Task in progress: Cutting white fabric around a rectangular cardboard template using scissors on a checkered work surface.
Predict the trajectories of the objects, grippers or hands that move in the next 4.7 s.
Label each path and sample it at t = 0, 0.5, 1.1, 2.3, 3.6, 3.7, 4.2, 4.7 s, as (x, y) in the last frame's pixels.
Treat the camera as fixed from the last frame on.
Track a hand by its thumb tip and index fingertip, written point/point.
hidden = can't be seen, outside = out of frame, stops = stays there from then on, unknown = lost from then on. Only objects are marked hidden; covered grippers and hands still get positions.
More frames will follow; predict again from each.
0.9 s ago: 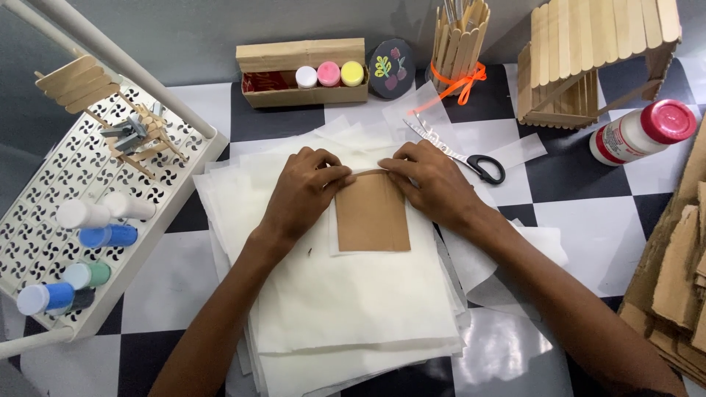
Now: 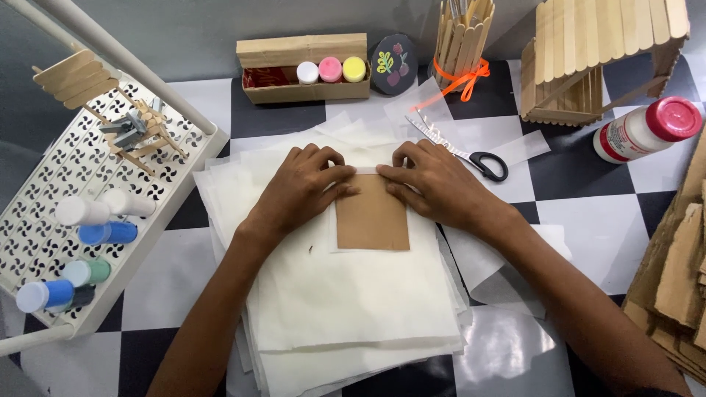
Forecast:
brown rectangular cardboard template: (372, 212) (369, 210) (370, 206) (370, 197) stops
small white fabric piece: (366, 170) (365, 168) (368, 161) (365, 151) (367, 157) stops
left hand: (353, 187)/(354, 172) (357, 190)/(355, 168) (362, 192)/(360, 155) (358, 181)/(353, 156) (360, 182)/(355, 157) (360, 182)/(359, 156) (361, 185)/(358, 158) (368, 203)/(355, 162)
right hand: (390, 186)/(378, 172) (381, 199)/(377, 170) (378, 208)/(378, 162) (380, 193)/(376, 158) (380, 197)/(378, 160) (380, 197)/(378, 160) (381, 195)/(383, 161) (381, 196)/(378, 156)

